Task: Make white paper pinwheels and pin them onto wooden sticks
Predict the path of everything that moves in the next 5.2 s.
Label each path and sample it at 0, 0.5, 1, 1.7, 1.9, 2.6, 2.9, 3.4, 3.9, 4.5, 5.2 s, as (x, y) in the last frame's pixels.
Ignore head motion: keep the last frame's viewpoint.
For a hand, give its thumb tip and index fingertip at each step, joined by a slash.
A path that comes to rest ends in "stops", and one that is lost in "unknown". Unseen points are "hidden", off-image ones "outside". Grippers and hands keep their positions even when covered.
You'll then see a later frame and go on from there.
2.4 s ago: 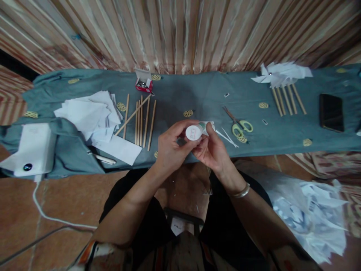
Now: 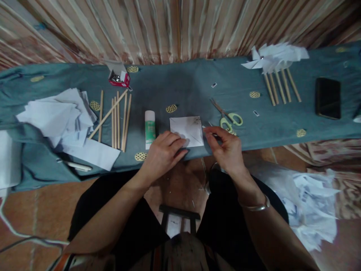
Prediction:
left hand: (188, 149)/(187, 142) (186, 147)/(186, 146) (184, 155)/(187, 153) (186, 159)/(191, 154) (186, 159)/(191, 155) (187, 158)/(190, 155) (187, 159)/(190, 156) (187, 159)/(191, 156) (187, 159)/(190, 157) (186, 155)/(189, 153) (198, 157)/(199, 150)
right hand: (207, 134)/(202, 132) (206, 139)/(196, 134) (198, 150)/(199, 148) (193, 144)/(192, 145) (193, 144)/(192, 144) (191, 144)/(192, 143) (191, 144)/(192, 142) (192, 145)/(189, 142) (192, 148)/(184, 144) (203, 144)/(193, 133) (206, 139)/(197, 123)

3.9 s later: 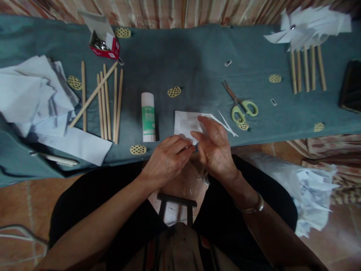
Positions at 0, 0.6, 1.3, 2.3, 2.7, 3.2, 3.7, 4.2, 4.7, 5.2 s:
left hand: (191, 154)/(194, 151) (190, 149)/(194, 147) (204, 152)/(205, 143) (198, 145)/(200, 141) (197, 143)/(197, 142) (197, 152)/(200, 147) stops
right hand: (198, 141)/(188, 136) (210, 137)/(200, 123) (214, 131)/(205, 111) (223, 140)/(213, 133) (218, 140)/(213, 133) (208, 143)/(207, 142) (202, 136)/(200, 137) (200, 134)/(198, 136) stops

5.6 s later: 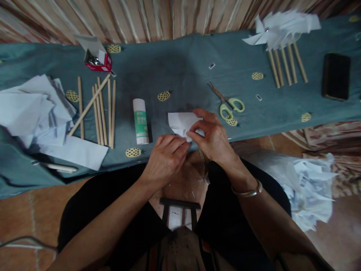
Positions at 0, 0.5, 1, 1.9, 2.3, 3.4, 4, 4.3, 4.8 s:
right hand: (188, 133)/(189, 135) (189, 132)/(190, 133) (190, 133)/(184, 135) (194, 142)/(182, 132) (195, 139)/(185, 132) (193, 140)/(182, 134) (195, 138)/(183, 133) (193, 141)/(182, 132) (191, 141)/(184, 132)

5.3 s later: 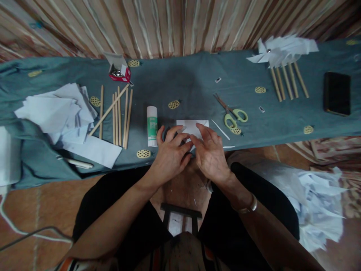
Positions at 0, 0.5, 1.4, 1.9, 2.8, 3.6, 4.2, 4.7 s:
left hand: (188, 154)/(193, 147) (190, 152)/(195, 145) (198, 163)/(213, 136) (184, 166)/(202, 143) (188, 161)/(202, 141) (182, 148)/(194, 138) (182, 150)/(193, 139) (184, 152)/(194, 139)
right hand: (197, 145)/(189, 137) (196, 144)/(188, 138) (192, 145)/(190, 129) (195, 148)/(188, 131) (193, 145)/(187, 127) (197, 145)/(187, 135) (197, 146)/(187, 137) (194, 148)/(186, 140)

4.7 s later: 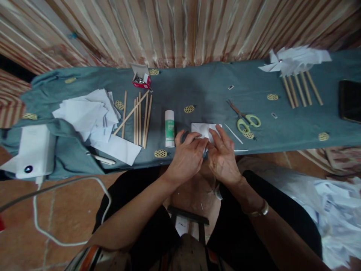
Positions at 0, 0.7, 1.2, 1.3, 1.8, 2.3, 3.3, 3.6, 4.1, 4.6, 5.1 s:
white pinwheel paper: (204, 134) (206, 133) (207, 133) (206, 135) (207, 137) (208, 145) (212, 137) stops
left hand: (199, 153)/(209, 141) (196, 152)/(208, 142) (197, 151)/(209, 144) (197, 151)/(209, 144) (197, 149)/(206, 136) (195, 145)/(206, 132) (209, 151)/(210, 149) (207, 150)/(209, 150) (206, 151)/(208, 151) (207, 155)/(211, 150) (206, 156)/(211, 152)
right hand: (208, 149)/(200, 141) (218, 148)/(207, 136) (215, 147)/(202, 138) (219, 146)/(208, 134) (218, 131)/(214, 119) (218, 138)/(214, 130) (233, 149)/(224, 139) (227, 155)/(220, 148) (222, 154)/(219, 152) (217, 144)/(214, 145) (214, 143)/(212, 145)

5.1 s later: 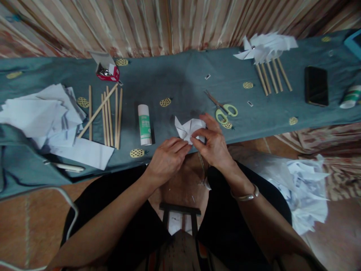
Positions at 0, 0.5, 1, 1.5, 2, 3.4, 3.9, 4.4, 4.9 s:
white pinwheel paper: (190, 131) (189, 131) (189, 131) (189, 131) (189, 131) (191, 131) (190, 131) (195, 126) (197, 126)
left hand: (185, 151)/(191, 147) (186, 151)/(191, 148) (187, 152)/(191, 148) (187, 152)/(191, 148) (187, 151)/(191, 149) (187, 148)/(190, 144) (189, 148)/(190, 143) (185, 143)/(189, 138) (186, 142)/(189, 137)
right hand: (193, 138)/(191, 140) (193, 138)/(191, 139) (193, 139)/(190, 139) (193, 139)/(189, 138) (195, 142)/(186, 140) (204, 141)/(191, 133) (197, 141)/(187, 137) (207, 134)/(198, 126) (212, 132)/(203, 122)

